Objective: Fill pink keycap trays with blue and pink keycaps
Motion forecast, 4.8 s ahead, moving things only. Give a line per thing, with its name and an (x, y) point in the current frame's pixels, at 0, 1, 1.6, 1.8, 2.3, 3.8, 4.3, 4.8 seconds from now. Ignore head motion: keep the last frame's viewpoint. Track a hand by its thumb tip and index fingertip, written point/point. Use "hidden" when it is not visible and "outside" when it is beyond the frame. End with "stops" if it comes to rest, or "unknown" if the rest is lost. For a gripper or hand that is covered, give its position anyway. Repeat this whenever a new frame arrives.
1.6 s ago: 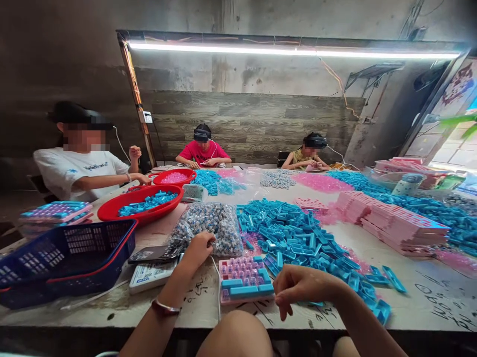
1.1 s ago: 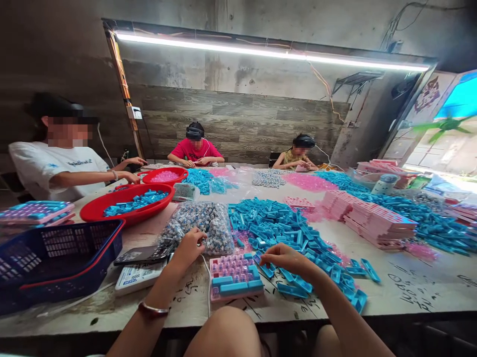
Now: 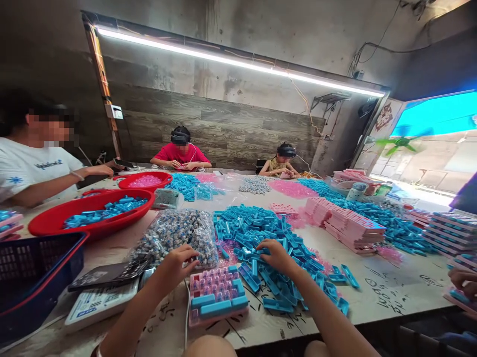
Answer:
pink tray with blue and pink keycaps: (217, 294) (217, 294) (220, 293) (219, 294) (220, 295) (208, 300) stops
small blue keycap: hidden hidden hidden hidden hidden (224, 260) (213, 272) (201, 268)
left hand: (197, 261)/(202, 257) (200, 263)/(204, 260) (196, 292)/(198, 290) (197, 279)/(198, 279) (199, 275)/(205, 277) (198, 278)/(202, 282) (198, 276)/(200, 277) (195, 276)/(200, 272)
right hand: (264, 255)/(255, 251) (260, 248)/(253, 237) (260, 245)/(255, 241) (261, 246)/(257, 243) (269, 248)/(262, 245) (226, 260)/(220, 256) (217, 276)/(212, 271) (206, 272)/(202, 270)

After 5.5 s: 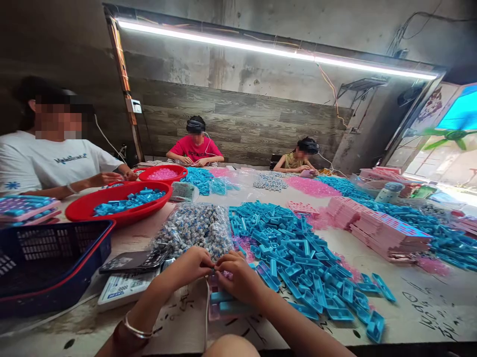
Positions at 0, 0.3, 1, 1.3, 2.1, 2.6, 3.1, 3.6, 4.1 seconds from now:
left hand: (216, 272)/(217, 275) (216, 271)/(215, 277) (214, 273)/(213, 277) (212, 273)/(212, 275) (199, 246)/(207, 244) (199, 245)/(208, 240) (201, 240)/(207, 237) (202, 242)/(209, 240) (189, 222)/(192, 214)
right hand: (217, 274)/(213, 277) (216, 275)/(213, 282) (216, 276)/(214, 285) (217, 275)/(213, 282) (218, 295)/(218, 302) (281, 253)/(271, 249) (266, 255)/(260, 249) (280, 248)/(272, 242) (279, 249)/(273, 245)

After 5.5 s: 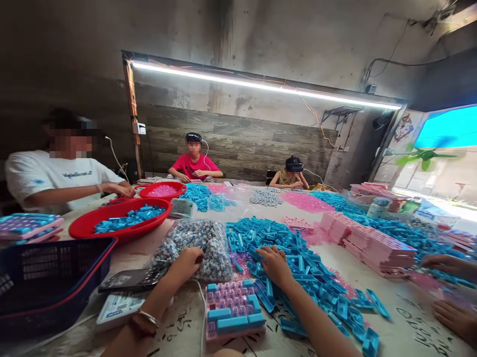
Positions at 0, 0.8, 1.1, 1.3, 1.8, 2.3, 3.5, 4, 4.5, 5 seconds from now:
pink tray with blue and pink keycaps: (233, 307) (233, 307) (233, 307) (233, 307) (233, 307) (233, 307) (233, 307) (237, 296) (252, 309) (238, 305)
right hand: (263, 260)/(254, 251) (275, 257)/(268, 247) (272, 256)/(264, 249) (272, 252)/(268, 242) (278, 253)/(271, 243) (278, 259)/(269, 260) (258, 264)/(253, 260) (247, 289)/(239, 284) (248, 284)/(244, 282) (255, 283)/(250, 280)

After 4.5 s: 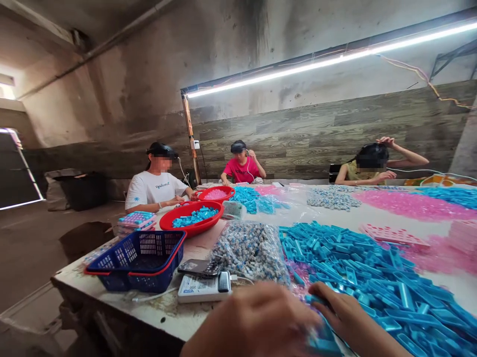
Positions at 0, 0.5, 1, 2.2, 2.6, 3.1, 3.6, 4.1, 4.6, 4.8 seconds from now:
pink tray with blue and pink keycaps: (319, 327) (295, 317) (297, 319) (291, 321) (287, 317) (287, 317) (281, 313) (282, 315) (285, 309) (284, 306)
left hand: (288, 313)/(304, 308) (268, 313)/(280, 310) (268, 306)/(280, 315) (269, 304)/(274, 313) (264, 305)/(273, 314) (267, 306)/(274, 317) (263, 305)/(268, 304) (266, 308)/(271, 309) (265, 312)/(273, 318) (265, 321)/(271, 325)
right hand: (312, 298)/(306, 294) (321, 299)/(314, 294) (310, 311)/(297, 299) (297, 321)/(283, 309) (295, 320)/(283, 309) (300, 325)/(287, 313) (283, 309)/(278, 301) (277, 312)/(268, 308) (273, 316)/(270, 322) (274, 318)/(273, 329)

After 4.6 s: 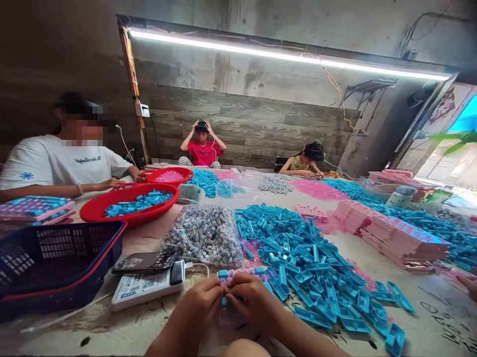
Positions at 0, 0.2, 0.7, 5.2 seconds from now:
left hand: (221, 294)/(228, 298) (220, 303)/(226, 304) (221, 297)/(225, 306) (216, 235)/(218, 234)

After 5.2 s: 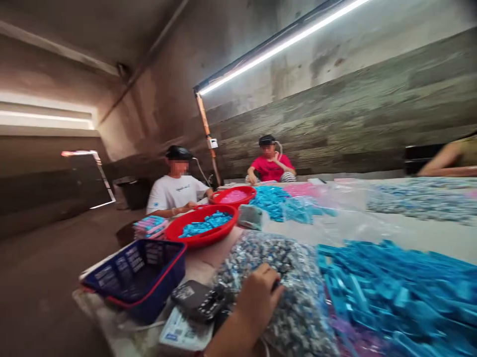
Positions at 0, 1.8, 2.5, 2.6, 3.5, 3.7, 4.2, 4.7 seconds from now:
left hand: (279, 289)/(282, 286) (300, 324)/(309, 320) outside outside outside outside outside outside

